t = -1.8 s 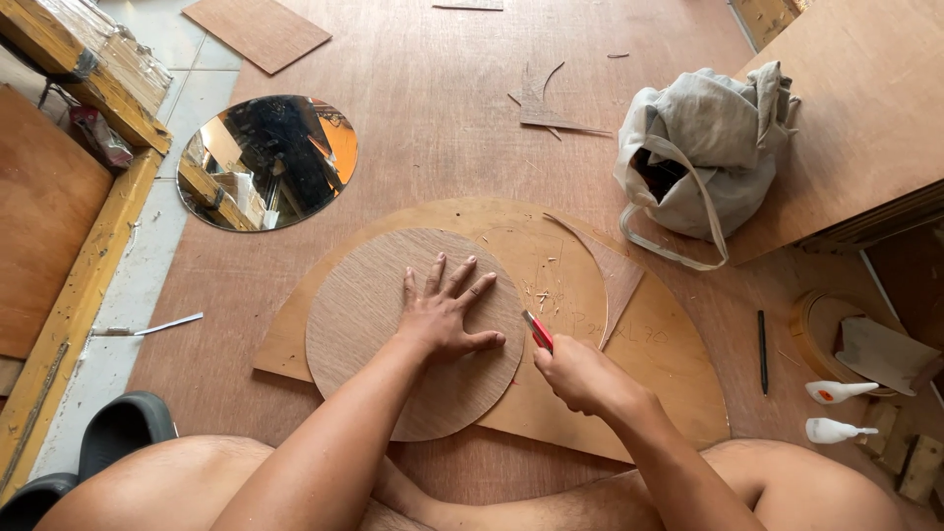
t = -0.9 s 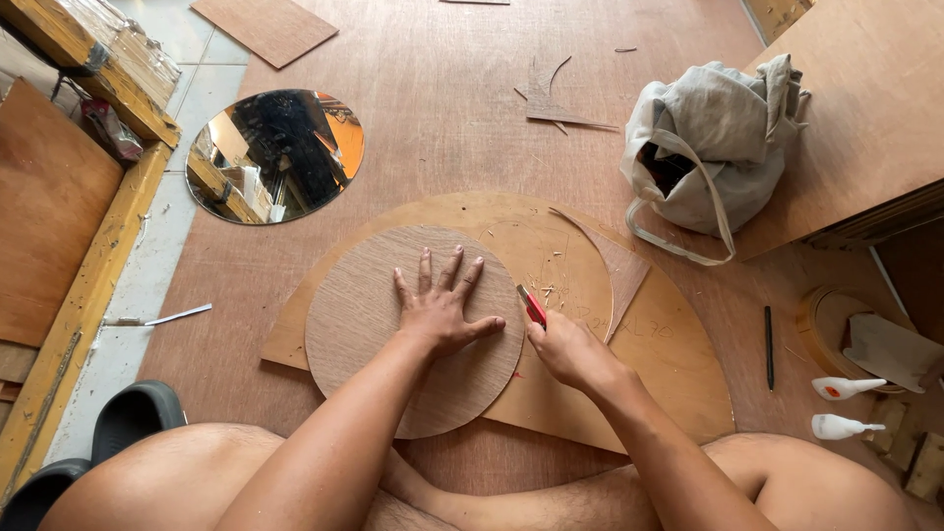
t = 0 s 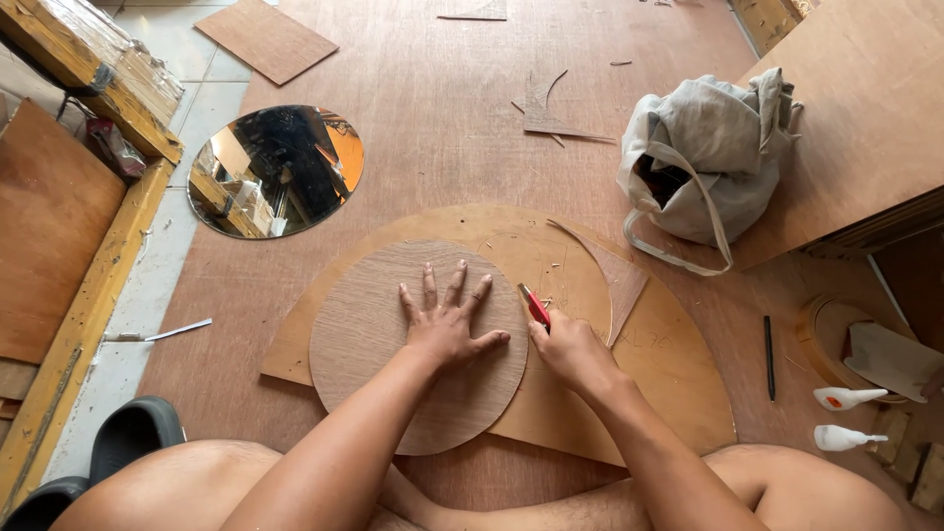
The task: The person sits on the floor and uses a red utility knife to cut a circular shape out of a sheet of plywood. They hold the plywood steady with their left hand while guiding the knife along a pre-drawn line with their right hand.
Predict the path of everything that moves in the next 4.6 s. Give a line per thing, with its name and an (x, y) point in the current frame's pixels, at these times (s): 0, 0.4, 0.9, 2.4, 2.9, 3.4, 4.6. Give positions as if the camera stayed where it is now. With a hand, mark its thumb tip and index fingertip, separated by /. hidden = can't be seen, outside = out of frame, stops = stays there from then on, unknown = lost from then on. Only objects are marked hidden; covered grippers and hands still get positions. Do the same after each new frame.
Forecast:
red utility knife: (537, 308) (535, 314) (567, 315) (539, 310) (554, 346) (551, 300) (545, 304)
left hand: (505, 336)/(489, 280) (507, 331)/(488, 278) (504, 316)/(472, 268) (505, 357)/(502, 294) (498, 318)/(473, 269) (499, 334)/(483, 273) (499, 349)/(490, 280)
right hand: (533, 324)/(545, 334) (530, 332)/(540, 343) (559, 335)/(573, 352) (534, 326)/(546, 335) (559, 368)/(567, 388) (552, 320)/(560, 340) (543, 324)/(552, 344)

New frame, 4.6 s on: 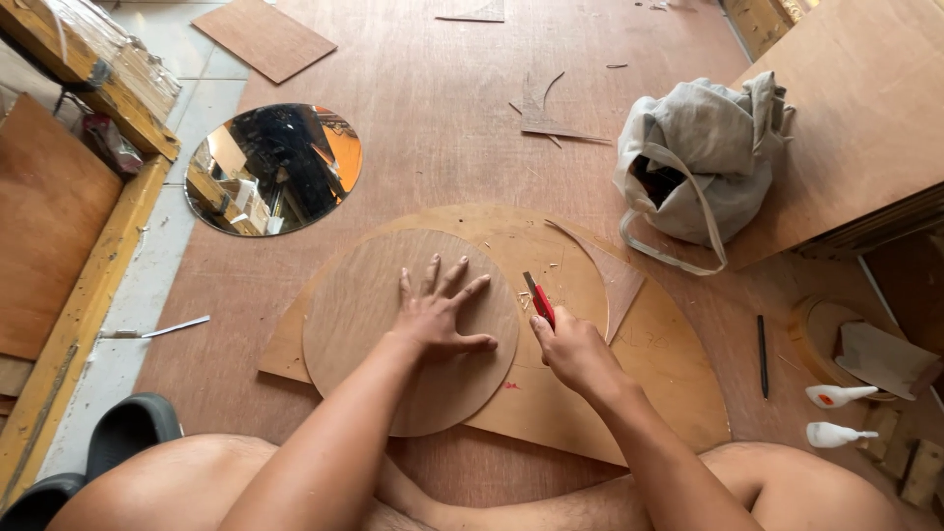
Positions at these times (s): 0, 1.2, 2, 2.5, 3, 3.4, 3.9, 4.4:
red utility knife: (541, 301) (537, 307) (557, 303) (527, 308) (534, 331) (537, 301) (533, 322) (546, 293)
left hand: (495, 345)/(487, 278) (497, 346)/(491, 283) (484, 302)/(444, 254) (496, 348)/(491, 284) (501, 332)/(483, 277) (496, 346)/(489, 281) (502, 341)/(490, 279) (491, 340)/(469, 266)
right hand: (539, 320)/(547, 341) (533, 321)/(542, 334) (556, 320)/(563, 345) (522, 323)/(532, 336) (529, 347)/(538, 363) (532, 316)/(542, 329) (524, 339)/(536, 353) (540, 312)/(551, 328)

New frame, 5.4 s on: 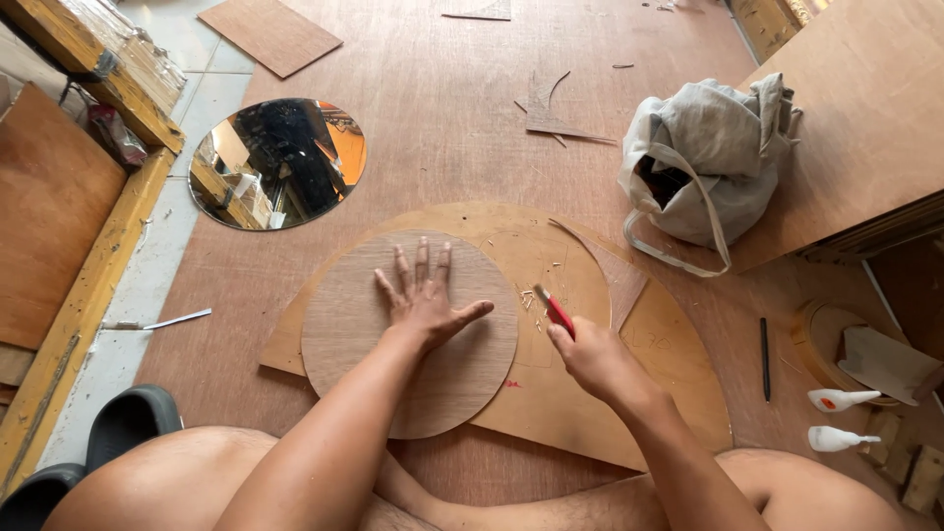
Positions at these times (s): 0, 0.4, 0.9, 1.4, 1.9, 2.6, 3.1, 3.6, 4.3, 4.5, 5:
red utility knife: (558, 314) (529, 306) (545, 338) (533, 309) (547, 338) (536, 305) (554, 308) (536, 304) (519, 325) (531, 335) (525, 309)
left hand: (491, 304)/(448, 249) (493, 341)/(483, 270) (493, 311)/(459, 256) (495, 349)/(489, 276) (485, 297)/(445, 250) (501, 319)/(478, 253) (459, 269)/(413, 233) (493, 309)/(466, 250) (494, 314)/(466, 254) (491, 307)/(455, 253) (496, 317)/(468, 259)
right hand: (553, 328)/(563, 355) (524, 320)/(537, 334) (545, 351)/(551, 375) (529, 325)/(541, 337) (551, 357)/(560, 381) (534, 323)/(543, 337) (551, 324)/(553, 346) (527, 317)/(534, 337) (515, 342)/(526, 367) (530, 354)/(537, 377) (522, 323)/(532, 338)

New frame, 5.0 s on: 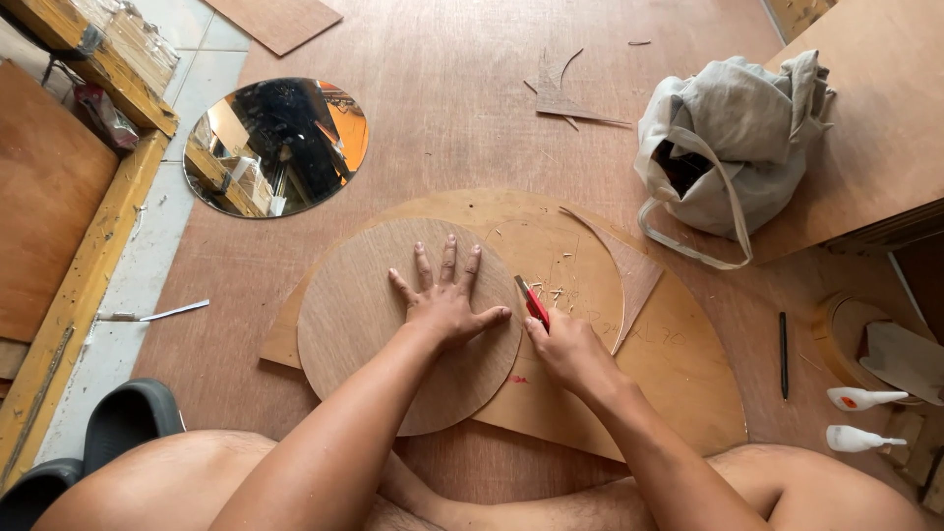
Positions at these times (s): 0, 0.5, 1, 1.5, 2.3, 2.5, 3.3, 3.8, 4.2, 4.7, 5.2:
red utility knife: (535, 305) (548, 330) (537, 305) (538, 330) (531, 312) (541, 333) (537, 321) (547, 305) (559, 294) (530, 317) (585, 304)
left hand: (505, 313)/(475, 251) (507, 306)/(472, 248) (505, 312)/(481, 248) (508, 306)/(478, 248) (501, 297)/(464, 243) (500, 294)/(463, 243) (502, 295)/(465, 243) (475, 270)/(426, 233) (488, 289)/(459, 237) (504, 314)/(476, 247) (473, 274)/(444, 229)
right hand: (532, 320)/(542, 336) (551, 350)/(557, 373) (537, 319)/(543, 342) (537, 349)/(546, 374) (531, 330)/(541, 353) (543, 354)/(551, 378) (530, 340)/(545, 361) (540, 322)/(548, 342) (546, 301)/(540, 319) (522, 333)/(535, 353) (576, 292)/(565, 309)

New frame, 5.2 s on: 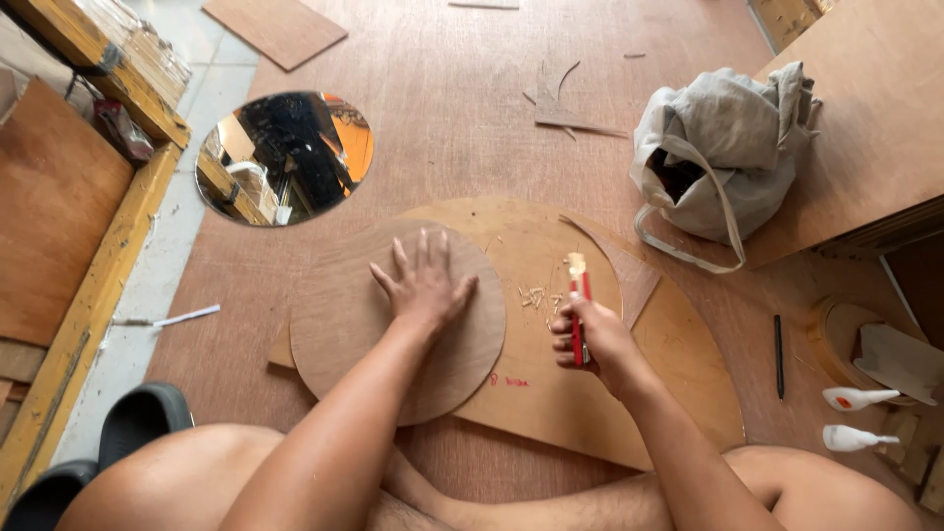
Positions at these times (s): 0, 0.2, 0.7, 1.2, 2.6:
red utility knife: (580, 307) (622, 289) (645, 297) (640, 283) (673, 308)
small wood shavings: (538, 298) (538, 298) (575, 252) (527, 171) (514, 192)
left hand: (471, 279)/(443, 235) (455, 275)/(433, 242) (542, 295)/(560, 251) (517, 195)/(505, 158) (747, 248)/(756, 266)
right hand: (570, 295)/(561, 312) (618, 279)/(605, 292) (649, 284)/(630, 295) (637, 274)/(619, 289) (850, 307)/(760, 287)

